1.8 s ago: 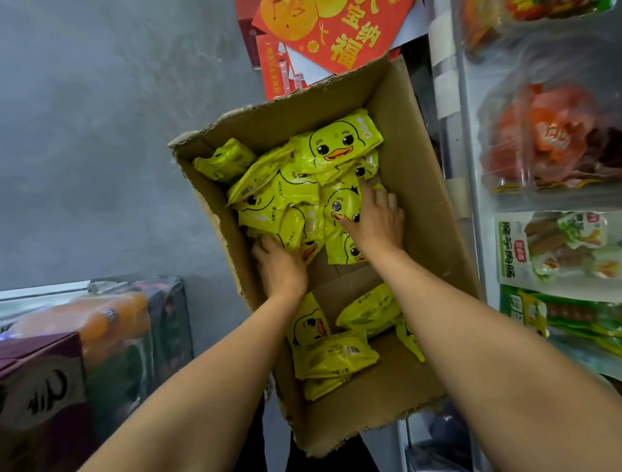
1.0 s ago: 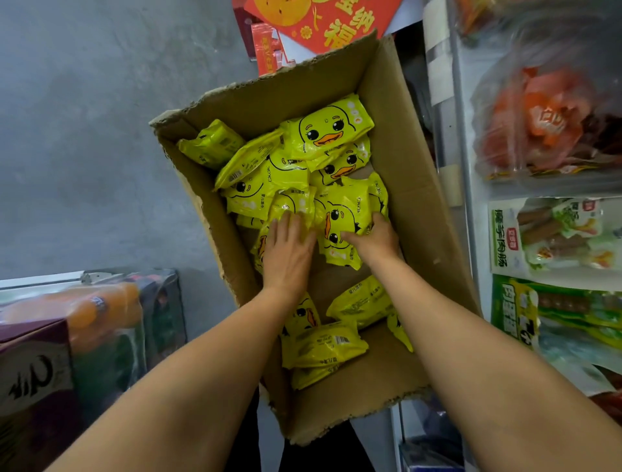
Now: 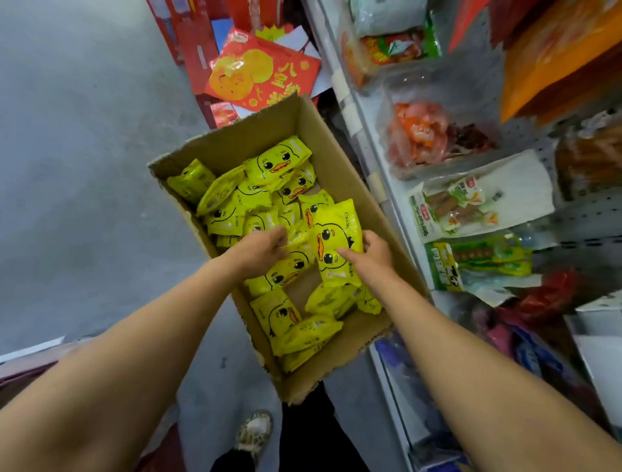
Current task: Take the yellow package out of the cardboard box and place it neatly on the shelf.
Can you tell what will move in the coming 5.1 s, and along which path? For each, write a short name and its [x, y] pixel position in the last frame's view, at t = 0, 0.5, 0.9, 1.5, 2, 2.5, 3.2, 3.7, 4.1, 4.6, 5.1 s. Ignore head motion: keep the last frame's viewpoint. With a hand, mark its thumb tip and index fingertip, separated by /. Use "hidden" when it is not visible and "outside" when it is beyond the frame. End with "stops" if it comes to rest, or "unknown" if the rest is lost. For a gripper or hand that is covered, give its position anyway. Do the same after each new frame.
yellow duck-print wipes pack: [285, 267] [347, 410] hidden hidden hidden hidden hidden hidden hidden hidden hidden
yellow duck-print wipes pack: [337, 241] [473, 379] hidden hidden hidden hidden hidden hidden hidden hidden hidden
left hand: [288, 251]/[280, 246] [350, 424]/[351, 400] unknown
right hand: [335, 251]/[347, 239] [458, 381]/[475, 355] unknown

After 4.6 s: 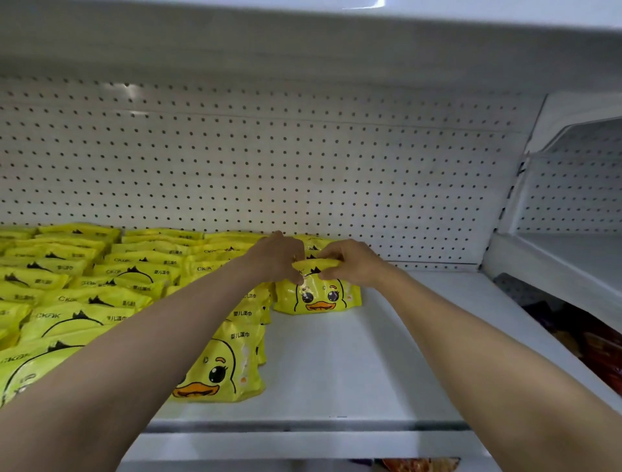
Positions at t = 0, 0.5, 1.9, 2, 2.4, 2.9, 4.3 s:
yellow duck-print wipes pack: [318, 288] [316, 288] [274, 323] stops
left hand: [305, 280]/[303, 258] [304, 280]/[297, 257] outside outside unknown
right hand: [319, 277]/[317, 258] [323, 298]/[323, 250] outside outside unknown

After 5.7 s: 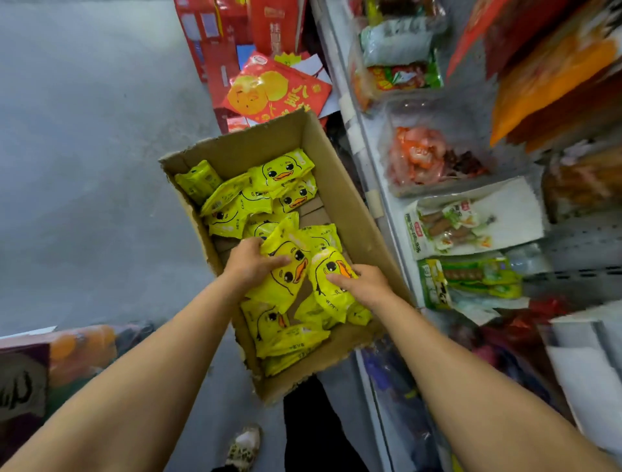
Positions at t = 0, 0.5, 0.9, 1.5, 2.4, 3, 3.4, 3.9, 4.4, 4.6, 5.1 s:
yellow duck-print wipes pack: [285, 267] outside hidden hidden hidden hidden hidden hidden hidden hidden hidden
yellow duck-print wipes pack: [333, 281] outside hidden hidden hidden hidden hidden hidden hidden hidden hidden
left hand: [293, 257]/[263, 244] outside unknown
right hand: [325, 277]/[336, 281] outside/[554, 464] unknown

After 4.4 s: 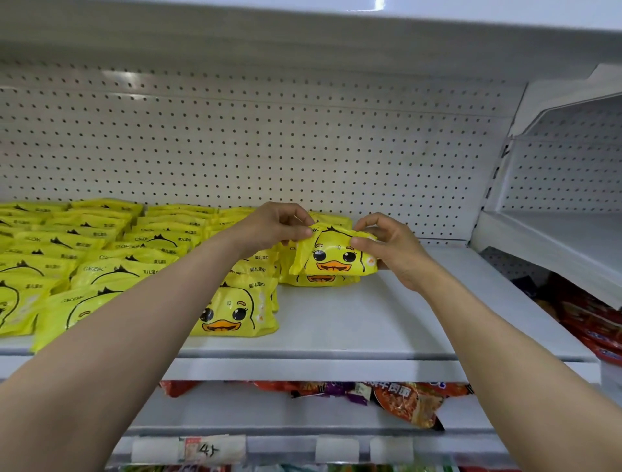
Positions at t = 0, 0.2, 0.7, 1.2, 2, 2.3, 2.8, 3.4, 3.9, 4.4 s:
yellow duck-print wipes pack: [333, 253] [329, 263] [323, 271] [328, 269] [324, 269] [321, 269] [324, 275] [321, 274] [322, 278] [307, 287]
left hand: [309, 234]/[310, 230] [303, 246]/[299, 246] [320, 264]/[312, 237] [329, 267]/[319, 252] [321, 250]/[314, 250] [317, 249]/[313, 250] [319, 278]/[315, 249] [310, 277]/[303, 244] [306, 271]/[294, 234] [46, 271]/[18, 234]
right hand: [351, 243]/[356, 232] [347, 251]/[352, 247] [342, 264]/[345, 251] [352, 248]/[354, 245] [351, 251]/[349, 245] [347, 251]/[346, 247] [344, 260]/[341, 251] [328, 281]/[331, 244] [327, 275]/[333, 241] [122, 255]/[142, 225]

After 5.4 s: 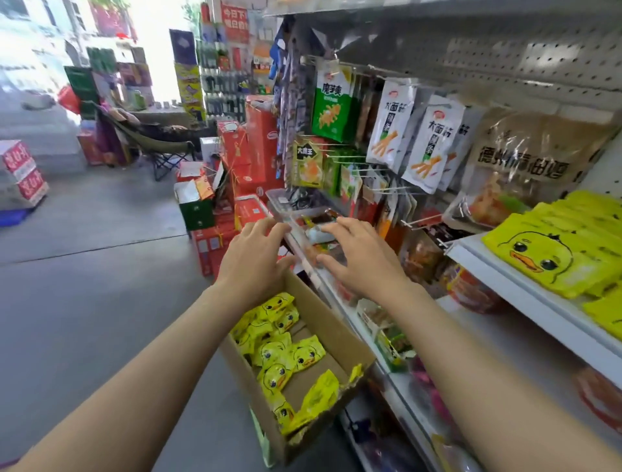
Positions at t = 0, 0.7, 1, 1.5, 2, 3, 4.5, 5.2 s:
yellow duck-print wipes pack: [275, 376] [275, 376] [275, 376] [278, 372] [282, 363] [365, 336] hidden hidden
yellow duck-print wipes pack: [307, 352] [307, 352] [307, 352] [300, 354] [304, 347] [439, 320] hidden hidden
left hand: [295, 258]/[288, 227] [276, 308]/[267, 296] [280, 354]/[266, 346] [278, 373]/[260, 369] [284, 362]/[271, 369] [370, 352]/[363, 345] unknown
right hand: [318, 253]/[322, 224] [292, 303]/[292, 293] [301, 345]/[301, 333] [304, 361]/[299, 338] [304, 353]/[310, 343] [428, 316]/[443, 316] unknown

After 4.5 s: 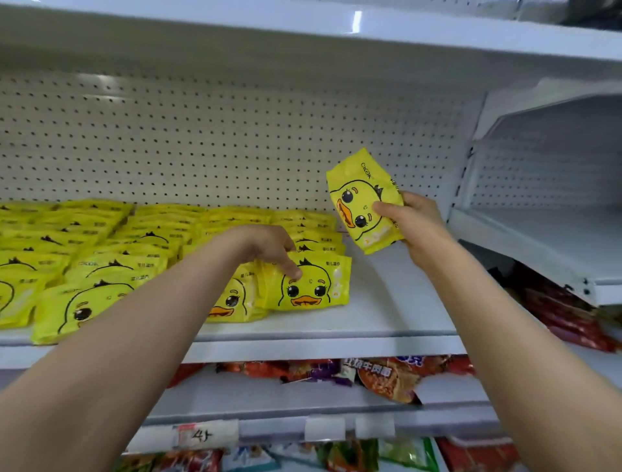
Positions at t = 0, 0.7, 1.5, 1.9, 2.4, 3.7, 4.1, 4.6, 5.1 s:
yellow duck-print wipes pack: [306, 281] [313, 269] [313, 277] hidden hidden hidden hidden hidden hidden
yellow duck-print wipes pack: [365, 201] [375, 211] [358, 236] [326, 282] [317, 287] [312, 282] hidden hidden hidden
left hand: [305, 274]/[294, 247] [305, 267]/[301, 241] [299, 206]/[295, 208] [316, 280]/[311, 251] [304, 291]/[292, 259] [85, 251]/[67, 215] outside unknown
right hand: [372, 208]/[376, 199] [380, 218]/[383, 209] [364, 238]/[362, 226] [331, 277]/[331, 262] [321, 286]/[317, 256] [134, 238]/[140, 206] outside outside outside

